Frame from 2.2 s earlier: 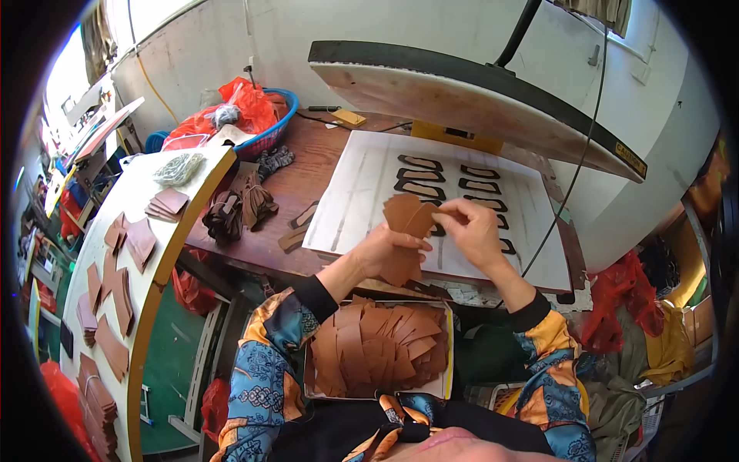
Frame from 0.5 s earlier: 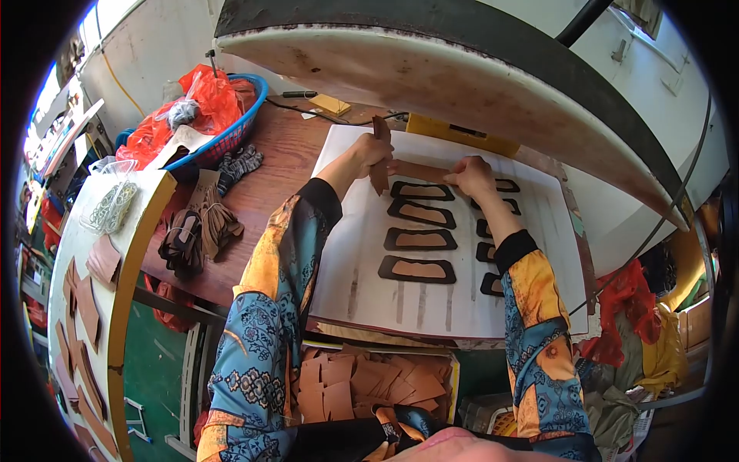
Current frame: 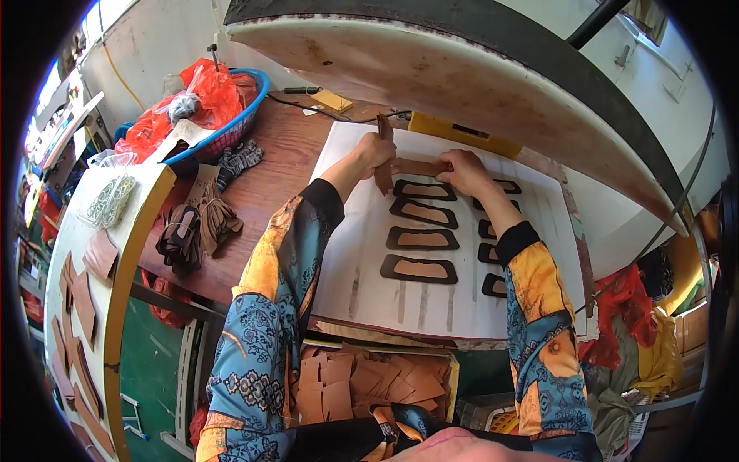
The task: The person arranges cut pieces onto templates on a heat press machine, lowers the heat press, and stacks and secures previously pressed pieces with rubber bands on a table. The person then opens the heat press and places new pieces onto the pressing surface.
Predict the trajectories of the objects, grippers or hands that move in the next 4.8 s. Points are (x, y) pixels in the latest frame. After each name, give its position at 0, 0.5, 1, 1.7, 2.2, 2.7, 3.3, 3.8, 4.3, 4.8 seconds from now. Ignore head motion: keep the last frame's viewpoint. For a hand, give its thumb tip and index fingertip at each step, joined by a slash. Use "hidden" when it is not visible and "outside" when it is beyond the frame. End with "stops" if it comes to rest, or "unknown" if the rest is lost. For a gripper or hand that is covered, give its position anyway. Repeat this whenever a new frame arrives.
stack of brown leather pieces: (385, 155) (371, 161) (374, 192) (381, 162) (371, 171) (370, 171) (385, 175) (365, 170) (359, 177) (376, 206)
brown leather piece: hidden hidden (390, 163) (417, 165) (424, 180) (425, 184) (425, 186) (414, 185) stops
left hand: (394, 154)/(393, 148) (386, 163)/(395, 153) (396, 197)/(409, 188) (401, 159)/(407, 150) (383, 170)/(383, 163) (381, 170)/(381, 161) (394, 178)/(397, 170) (376, 168)/(377, 160) (374, 174)/(376, 165) (398, 204)/(408, 193)
right hand: (439, 179)/(437, 166) (408, 168)/(407, 147) (400, 187)/(401, 152) (438, 159)/(442, 155) (449, 177)/(450, 176) (451, 178)/(452, 177) (449, 186)/(451, 182) (421, 197)/(412, 168) (418, 194)/(411, 167) (398, 191)/(396, 168)

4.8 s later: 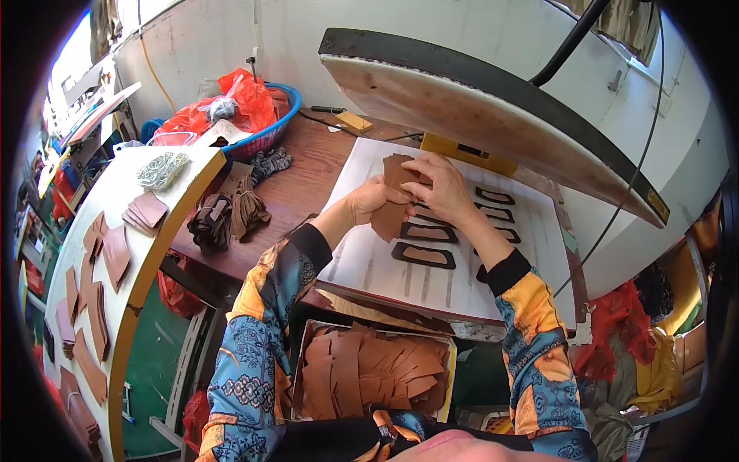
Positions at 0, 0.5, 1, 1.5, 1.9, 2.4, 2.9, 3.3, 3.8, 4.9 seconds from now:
stack of brown leather pieces: (393, 199) (387, 181) (384, 192) (388, 192) (389, 192) (389, 193) (398, 214) (386, 199) (376, 216) (383, 216)
brown leather piece: (403, 177) (426, 185) (429, 211) stops
brown leather piece: hidden hidden hidden hidden hidden hidden (412, 192) (428, 193) (429, 227) (426, 234)
left hand: (410, 197)/(418, 190) (402, 180)/(404, 176) (394, 197)/(394, 189) (397, 193)/(398, 188) (397, 194)/(398, 188) (396, 193)/(398, 189) (414, 215)/(422, 206) (404, 199)/(410, 192) (388, 218)/(389, 209) (397, 215)/(401, 210)
right hand: (411, 186)/(410, 169) (449, 181)/(452, 182) (453, 210)/(454, 208) (452, 211)/(454, 209) (457, 224)/(459, 202) (458, 226)/(448, 201) (418, 205)/(418, 182) (450, 195)/(452, 191) (454, 223)/(455, 222) (444, 229)/(443, 214)

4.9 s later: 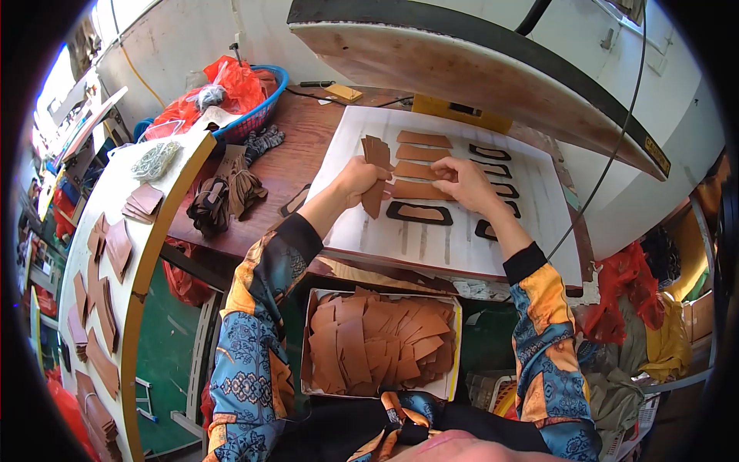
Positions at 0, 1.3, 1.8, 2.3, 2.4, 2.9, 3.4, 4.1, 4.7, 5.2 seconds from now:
stack of brown leather pieces: (375, 177) (363, 200) (360, 197) (364, 195) (367, 195) (376, 197) (477, 197) (472, 150) (448, 135) (461, 140)
brown leather piece: hidden hidden hidden hidden hidden hidden (490, 180) (503, 153) (486, 150) (486, 152)
left hand: (389, 174)/(393, 169) (377, 199)/(379, 193) (375, 197)/(376, 190) (380, 193)/(380, 186) (382, 192)/(383, 183) (391, 195)/(393, 190) (493, 206)/(497, 198) (490, 153)/(487, 150) (460, 137)/(457, 130) (472, 141)/(469, 136)
right hand: (438, 185)/(436, 170) (446, 203)/(448, 203) (447, 205)/(448, 206) (444, 207)/(446, 207) (445, 208)/(446, 209) (463, 207)/(466, 197) (516, 183)/(516, 166) (523, 154)/(520, 153) (506, 145)/(505, 148) (505, 149)/(505, 153)

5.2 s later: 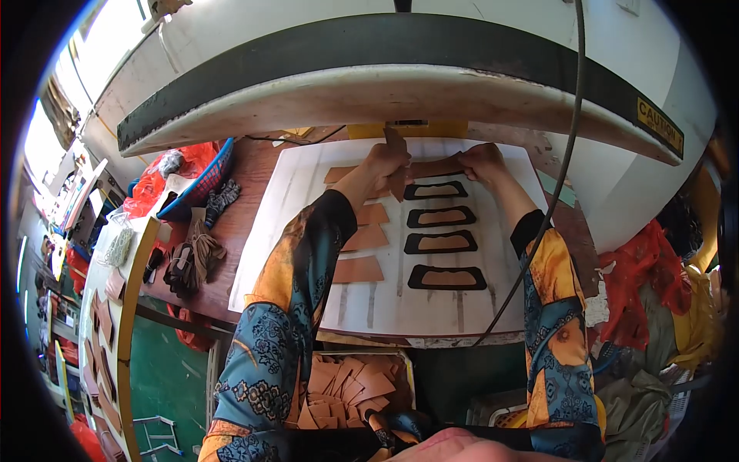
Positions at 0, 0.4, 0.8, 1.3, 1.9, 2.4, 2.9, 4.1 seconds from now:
stack of brown leather pieces: (396, 163) (394, 164) (404, 187) (407, 183) (383, 171) (378, 177) (387, 179) (402, 199)
brown leather piece: hidden hidden (414, 159) (424, 160) (434, 160) (436, 183) (436, 190) hidden
left hand: (408, 162)/(407, 155) (411, 164)/(413, 157) (425, 185)/(431, 178) (429, 182)/(435, 174) (397, 168)/(400, 160) (385, 174)/(386, 171) (392, 178)/(393, 174) (421, 199)/(426, 192)
right hand: (459, 158)/(461, 162) (443, 159)/(447, 144) (424, 173)/(425, 146) (433, 171)/(444, 159) (463, 157)/(464, 158) (465, 173)/(465, 174) (467, 190)/(473, 181) (441, 180)/(446, 166)

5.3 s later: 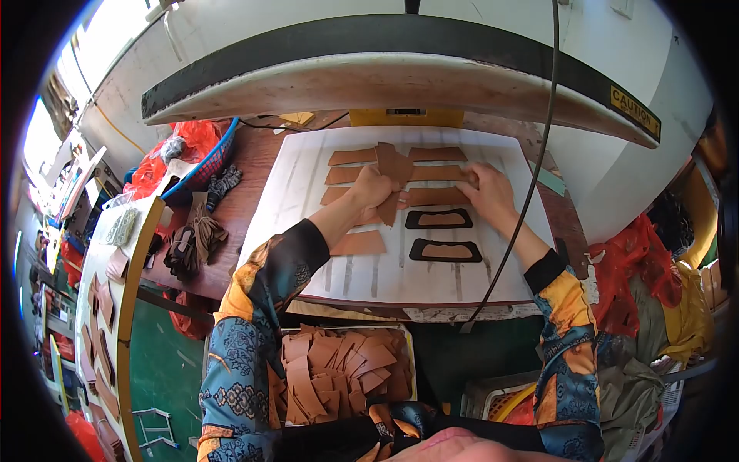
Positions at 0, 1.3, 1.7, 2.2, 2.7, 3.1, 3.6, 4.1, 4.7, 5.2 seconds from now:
stack of brown leather pieces: (391, 182) (385, 207) (382, 207) (414, 219) (392, 218) (387, 227) (388, 228) (388, 229) (386, 229) (357, 298)
brown leather piece: hidden hidden hidden (428, 196) (441, 227) (446, 244) stops
left hand: (401, 185)/(405, 175) (399, 208)/(402, 204) (394, 207)/(396, 204) (432, 221)/(438, 216) (411, 224)/(415, 217) (400, 233)/(405, 226) (401, 234)/(404, 226) (401, 236)/(404, 224) (400, 233)/(403, 225) (368, 318)/(376, 314)
right hand: (462, 185)/(468, 174) (466, 203)/(466, 204) (464, 211)/(467, 208) (441, 205)/(443, 179) (472, 221)/(474, 223) (481, 240)/(482, 242) (481, 252)/(489, 232) (466, 260)/(455, 225) (459, 258)/(444, 223) (455, 244)/(445, 209)

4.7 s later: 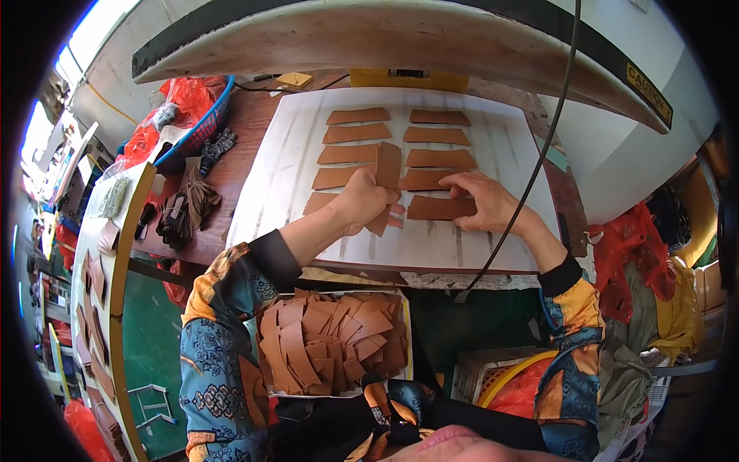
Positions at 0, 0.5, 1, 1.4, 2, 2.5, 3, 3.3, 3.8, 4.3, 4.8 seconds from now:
stack of brown leather pieces: (386, 188) (354, 260) (308, 311) (308, 312) (299, 320) (307, 343) (309, 349) stops
brown leather piece: (440, 158) (440, 158) (440, 158) (424, 158) stops
left hand: (401, 193)/(404, 185) (365, 280)/(374, 276) (321, 323)/(333, 318) (319, 324)/(331, 319) (306, 327)/(315, 323) (310, 350)/(303, 324) (297, 372)/(282, 350) (245, 351)/(235, 339) (236, 342)/(228, 331) (241, 339)/(234, 328) unknown
right hand: (460, 222)/(447, 185) (458, 207)/(448, 170) (437, 191)/(421, 158) (436, 172)/(423, 140) (432, 163)/(418, 132) (588, 173)/(587, 158) (539, 103)/(525, 69) (404, 140)/(395, 112) (421, 142)/(408, 118) stops

